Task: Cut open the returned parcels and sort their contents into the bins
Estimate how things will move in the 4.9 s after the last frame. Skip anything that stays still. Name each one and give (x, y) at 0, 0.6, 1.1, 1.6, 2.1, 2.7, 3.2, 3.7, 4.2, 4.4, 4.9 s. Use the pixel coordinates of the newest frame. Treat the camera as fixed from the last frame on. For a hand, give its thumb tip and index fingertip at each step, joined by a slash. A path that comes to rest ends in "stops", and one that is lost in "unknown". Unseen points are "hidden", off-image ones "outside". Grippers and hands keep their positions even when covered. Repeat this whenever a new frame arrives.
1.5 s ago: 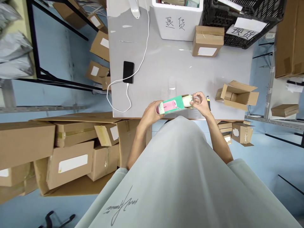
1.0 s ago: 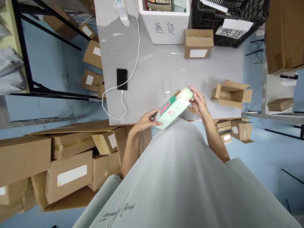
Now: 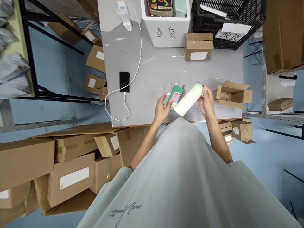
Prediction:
pale green bottle: (189, 99) (185, 105) (184, 105) (180, 105) (185, 103) (198, 106) (192, 101) (181, 98) (172, 97) (179, 102) (192, 99)
left hand: (174, 102)/(168, 94) (178, 116)/(184, 111) (184, 120)/(180, 105) (172, 115)/(184, 113) (186, 118)/(179, 102) (198, 118)/(195, 108) (185, 109)/(189, 106) (179, 109)/(176, 98) (164, 103)/(173, 103) (176, 111)/(174, 104) (181, 97)/(179, 91)
right hand: (205, 87)/(200, 86) (196, 89)/(187, 82) (190, 90)/(188, 86) (190, 93)/(186, 88) (193, 93)/(193, 87) (208, 91)/(202, 89) (204, 88)/(196, 82) (190, 85)/(188, 81) (183, 83)/(184, 83) (182, 86)/(187, 86) (197, 89)/(199, 86)

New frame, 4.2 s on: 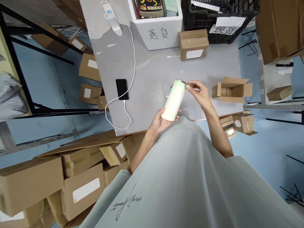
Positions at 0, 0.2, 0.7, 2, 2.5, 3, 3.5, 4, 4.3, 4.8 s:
green product box: (171, 89) (171, 89) (175, 96) (175, 102) (179, 103) (180, 105) stops
pale green bottle: (174, 101) (182, 104) (194, 99) (192, 94) (186, 99) (186, 102) (183, 101) hidden hidden hidden
left hand: (167, 107)/(175, 105) (180, 114)/(177, 106) (182, 98)/(179, 92) (182, 106)/(182, 107) (183, 108)/(183, 106) (183, 110)/(179, 100) (182, 109)/(177, 98) (181, 111)/(181, 101) (179, 112)/(178, 102) (181, 111)/(178, 99)
right hand: (185, 86)/(185, 85) (184, 89)/(187, 88) (198, 90)/(199, 86) (203, 84)/(202, 83) (182, 101)/(187, 95) (183, 107)/(184, 99) (182, 106)/(179, 100) (185, 104)/(183, 97) (188, 98)/(189, 94) (181, 106)/(182, 105)

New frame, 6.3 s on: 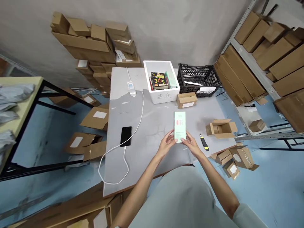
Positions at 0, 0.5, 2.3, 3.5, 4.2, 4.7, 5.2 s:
green product box: (180, 127) (173, 97) (164, 80) stops
open empty cardboard box: (221, 129) (221, 129) (221, 129) (221, 129) (218, 126) (240, 136) (262, 145)
taped cardboard parcel: (187, 100) (187, 100) (184, 105) (176, 146) (190, 140) stops
left hand: (178, 139)/(175, 129) (177, 104)/(172, 101) (179, 111)/(177, 108) (169, 152)/(166, 144) (211, 129)/(208, 129) unknown
right hand: (181, 139)/(181, 128) (181, 103)/(178, 100) (191, 104)/(191, 103) (199, 146)/(199, 143) (229, 126)/(227, 126) unknown

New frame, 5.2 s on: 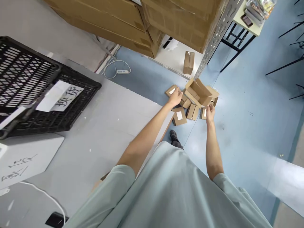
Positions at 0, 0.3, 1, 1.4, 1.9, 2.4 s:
open empty cardboard box: (198, 93) (184, 108) hidden hidden hidden hidden
taped cardboard parcel: (99, 182) (99, 182) (99, 198) (106, 190) (112, 181) (113, 179)
left hand: (182, 94)/(183, 90) (160, 121)/(161, 118) (90, 212)/(88, 207) (99, 207)/(98, 201) (109, 197)/(107, 192) (109, 198)/(106, 192)
right hand: (208, 105)/(208, 104) (191, 109)/(190, 109) (113, 173)/(113, 169) (115, 179)/(114, 172) (119, 166)/(120, 162) (143, 147)/(142, 141)

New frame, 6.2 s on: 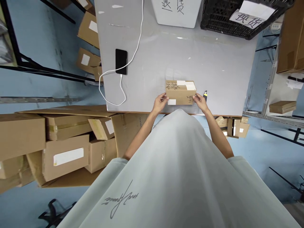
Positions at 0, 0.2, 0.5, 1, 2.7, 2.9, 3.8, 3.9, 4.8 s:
black and yellow utility knife: (205, 97) (205, 97) (205, 97) (205, 97) (205, 97) (205, 97) (205, 97) (205, 97) (199, 90)
left hand: (168, 98)/(167, 93) (168, 95)/(167, 93) (170, 96)/(169, 95) (175, 100)/(174, 94) (172, 99)/(165, 88) (176, 100)/(172, 92) (167, 93)/(168, 95) (171, 96)/(169, 93) (168, 101)/(169, 92)
right hand: (191, 96)/(190, 93) (189, 94)/(189, 92) (189, 95)/(189, 94) (186, 98)/(185, 97) (184, 95)/(184, 92) (186, 94)/(185, 92) (189, 97)/(193, 88) (192, 98)/(189, 96) (200, 95)/(198, 90)

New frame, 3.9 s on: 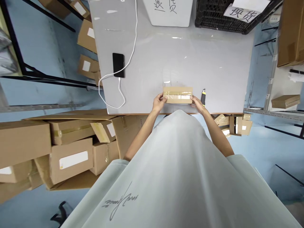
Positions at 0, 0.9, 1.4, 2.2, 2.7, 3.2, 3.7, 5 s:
black and yellow utility knife: (203, 98) (195, 88) (164, 97) (162, 97) (201, 96) (209, 97) (213, 99) (209, 105)
left hand: (168, 95)/(166, 93) (166, 101)/(167, 92) (167, 101)/(168, 92) (167, 102)/(168, 92) (166, 101)/(166, 93) (182, 106)/(185, 97) (181, 106)/(184, 100) (182, 107)/(183, 99)
right hand: (190, 96)/(187, 94) (197, 93)/(196, 89) (174, 100)/(174, 98) (173, 99)/(172, 97) (201, 100)/(200, 100) (203, 103)/(200, 102) (201, 104)/(198, 105) (198, 108)/(195, 111)

